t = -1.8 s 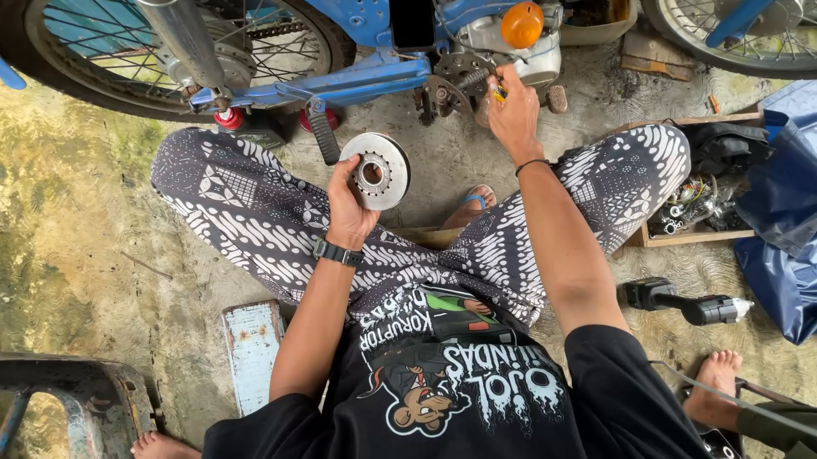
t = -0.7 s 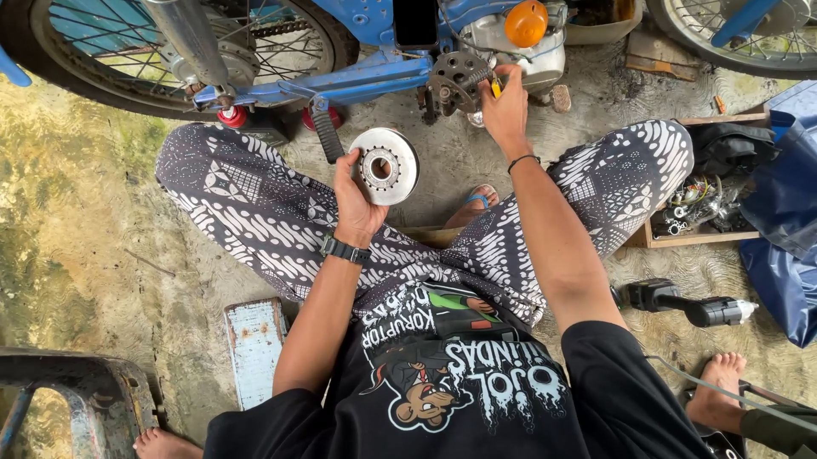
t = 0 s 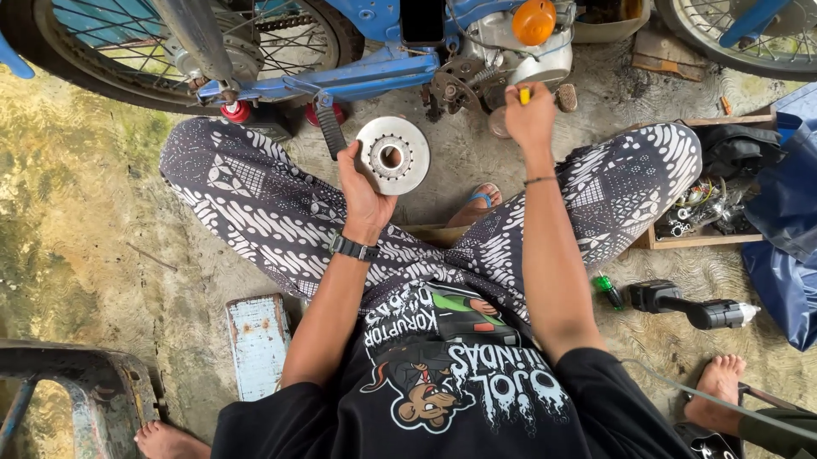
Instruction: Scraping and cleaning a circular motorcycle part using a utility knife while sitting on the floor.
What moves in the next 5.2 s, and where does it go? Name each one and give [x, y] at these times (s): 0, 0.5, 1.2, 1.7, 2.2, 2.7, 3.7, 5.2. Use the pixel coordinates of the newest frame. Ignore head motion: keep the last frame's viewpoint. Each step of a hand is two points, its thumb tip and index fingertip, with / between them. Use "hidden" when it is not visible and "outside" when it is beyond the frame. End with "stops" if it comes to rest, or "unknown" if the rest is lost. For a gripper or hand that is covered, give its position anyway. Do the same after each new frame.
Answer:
yellow utility knife: [525, 96] [459, 163] [489, 155] [487, 156] [531, 130] [561, 73] [485, 110] [545, 103]
brown toothed clutch plate: [392, 157] [411, 138] [418, 147] [418, 153] [410, 147] [390, 149] [385, 151] [397, 142]
silver clutch pressure plate: [391, 156] [413, 136] [418, 146] [422, 151] [486, 99] [505, 50] [458, 88] [458, 88]
steel toothed clutch plate: hidden hidden hidden hidden [410, 146] [390, 149] [385, 151] [528, 68]
small round metal cap: [502, 122] [444, 186] [466, 186] [471, 186] [515, 157] [524, 103] [479, 129] [518, 129]
left hand: [354, 143]/[378, 136] [369, 113]/[393, 106] [378, 135]/[406, 100] [378, 132]/[413, 104] [374, 122]/[409, 100] [353, 127]/[388, 115] [348, 131]/[383, 116] [360, 122]/[403, 86]
right hand: [509, 91]/[509, 93] [436, 140]/[446, 112] [449, 146]/[454, 158] [454, 146]/[453, 156] [507, 111]/[504, 117] [539, 54]/[539, 78] [475, 92]/[482, 109] [535, 80]/[532, 75]

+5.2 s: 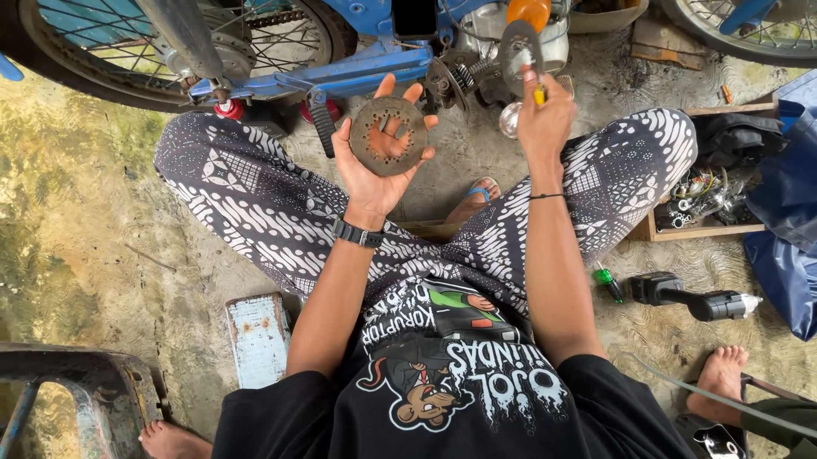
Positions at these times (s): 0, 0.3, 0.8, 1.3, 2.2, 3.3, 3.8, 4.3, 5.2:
yellow utility knife: [539, 94] [503, 103] [486, 110] [483, 107] [551, 96] [573, 33] hidden hidden hidden
brown toothed clutch plate: [388, 136] [383, 139] [388, 141] [388, 145] [389, 150] [399, 142] [400, 134] [409, 123] [396, 100]
steel toothed clutch plate: [521, 59] [476, 74] [459, 79] stops
small round metal cap: [512, 121] [488, 127] [473, 135] [470, 128] [532, 60] outside hidden hidden hidden
left hand: [349, 118]/[393, 79] [346, 121]/[389, 88] [352, 124]/[399, 98] [352, 127]/[399, 103] [369, 129]/[392, 128] [373, 126]/[387, 131] [373, 126]/[384, 129] [361, 118]/[394, 112] [348, 108]/[381, 61]
right hand: [529, 71]/[526, 67] [494, 87]/[489, 88] [476, 99]/[471, 86] [473, 92]/[482, 100] [546, 47]/[541, 57] outside unknown

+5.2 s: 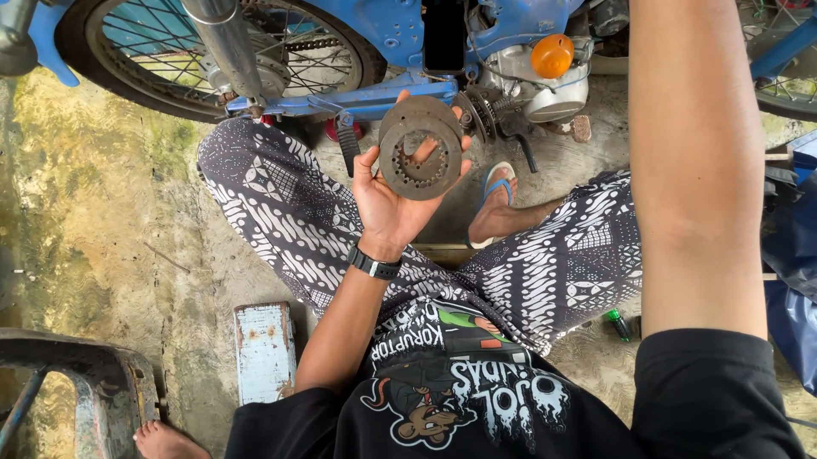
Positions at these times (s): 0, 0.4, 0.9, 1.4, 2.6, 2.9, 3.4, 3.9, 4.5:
yellow utility knife: hidden hidden [500, 151] [592, 149] [534, 161] [502, 206] [494, 207] [481, 218] [480, 213]
brown toothed clutch plate: [420, 138] [432, 135] [418, 129] [387, 149] [436, 176] [443, 195] [451, 209] [452, 220] [454, 218]
brown and silver clutch ring: [420, 156] [435, 154] [434, 153] [533, 111] [484, 141] stops
left hand: [375, 142]/[408, 102] [384, 135]/[419, 92] [370, 133]/[405, 105] [350, 152]/[370, 122] [391, 171]/[431, 131] [400, 192]/[448, 148] [412, 210]/[468, 159] [417, 219]/[477, 169] [418, 216]/[465, 179]

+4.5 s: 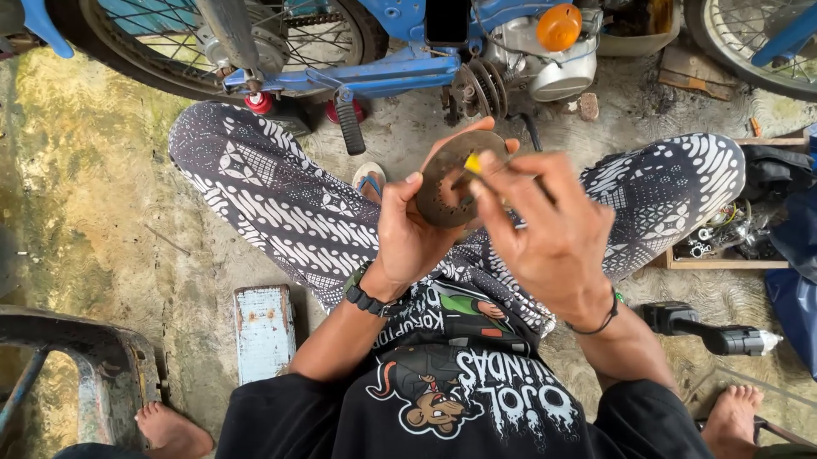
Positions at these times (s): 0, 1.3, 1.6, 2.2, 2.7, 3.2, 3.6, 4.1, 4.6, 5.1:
yellow utility knife: [488, 172] [485, 194] [497, 176] [486, 193] [494, 181] [492, 180] [491, 188] [499, 176] [496, 184] [494, 192]
left hand: [422, 176]/[472, 138] [419, 177]/[487, 126] [418, 181]/[485, 130] [416, 179]/[485, 131] [416, 179]/[485, 131] [410, 177]/[480, 129] [410, 177]/[482, 132] stops
right hand: [466, 193]/[478, 168] [462, 195]/[475, 173] [462, 194]/[482, 177] [465, 199]/[474, 177] [458, 204]/[475, 178] [464, 191]/[474, 174] [454, 206]/[471, 182] [462, 197]/[484, 177] [470, 192]/[478, 174] [469, 194]/[487, 175]

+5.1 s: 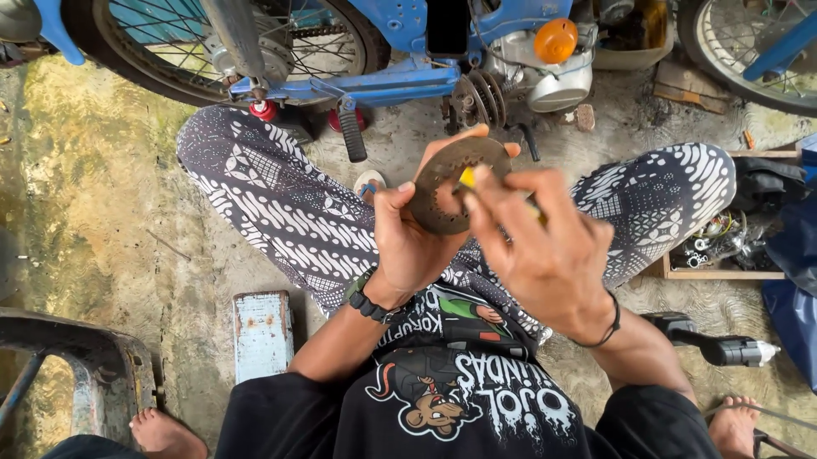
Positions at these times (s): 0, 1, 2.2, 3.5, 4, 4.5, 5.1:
yellow utility knife: [493, 191] [483, 190] [509, 182] [506, 183] [504, 183] [498, 186] [488, 194]
left hand: [414, 181]/[483, 135] [409, 172]/[470, 131] [434, 168]/[479, 132] [431, 176]/[493, 138] [426, 176]/[488, 138] stops
right hand: [469, 193]/[486, 175] [468, 193]/[479, 173] [495, 174]/[510, 161] [477, 192]/[495, 176] [478, 192]/[498, 177] [483, 191]/[496, 177] [473, 196]/[487, 181]

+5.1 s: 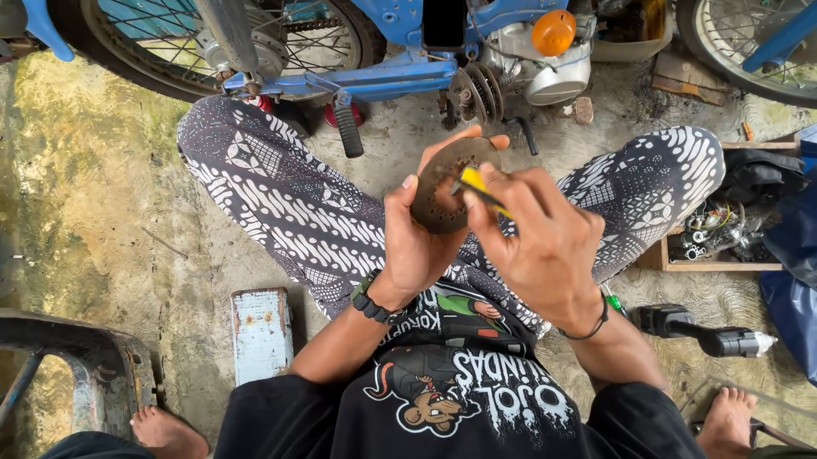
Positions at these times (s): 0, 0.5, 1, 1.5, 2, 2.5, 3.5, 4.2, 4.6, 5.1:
yellow utility knife: [485, 193] [500, 180] [486, 191] [489, 188] [494, 188] [487, 207] [468, 218] [469, 216] [472, 222] [467, 223]
right hand: [470, 195]/[483, 179] [476, 186]/[491, 171] [472, 188]/[489, 173] [476, 189]/[489, 171] [477, 194]/[497, 174] [481, 214]/[479, 180] [464, 224]/[461, 198] [463, 221]/[461, 195] [468, 221]/[470, 197] [462, 226]/[469, 200]

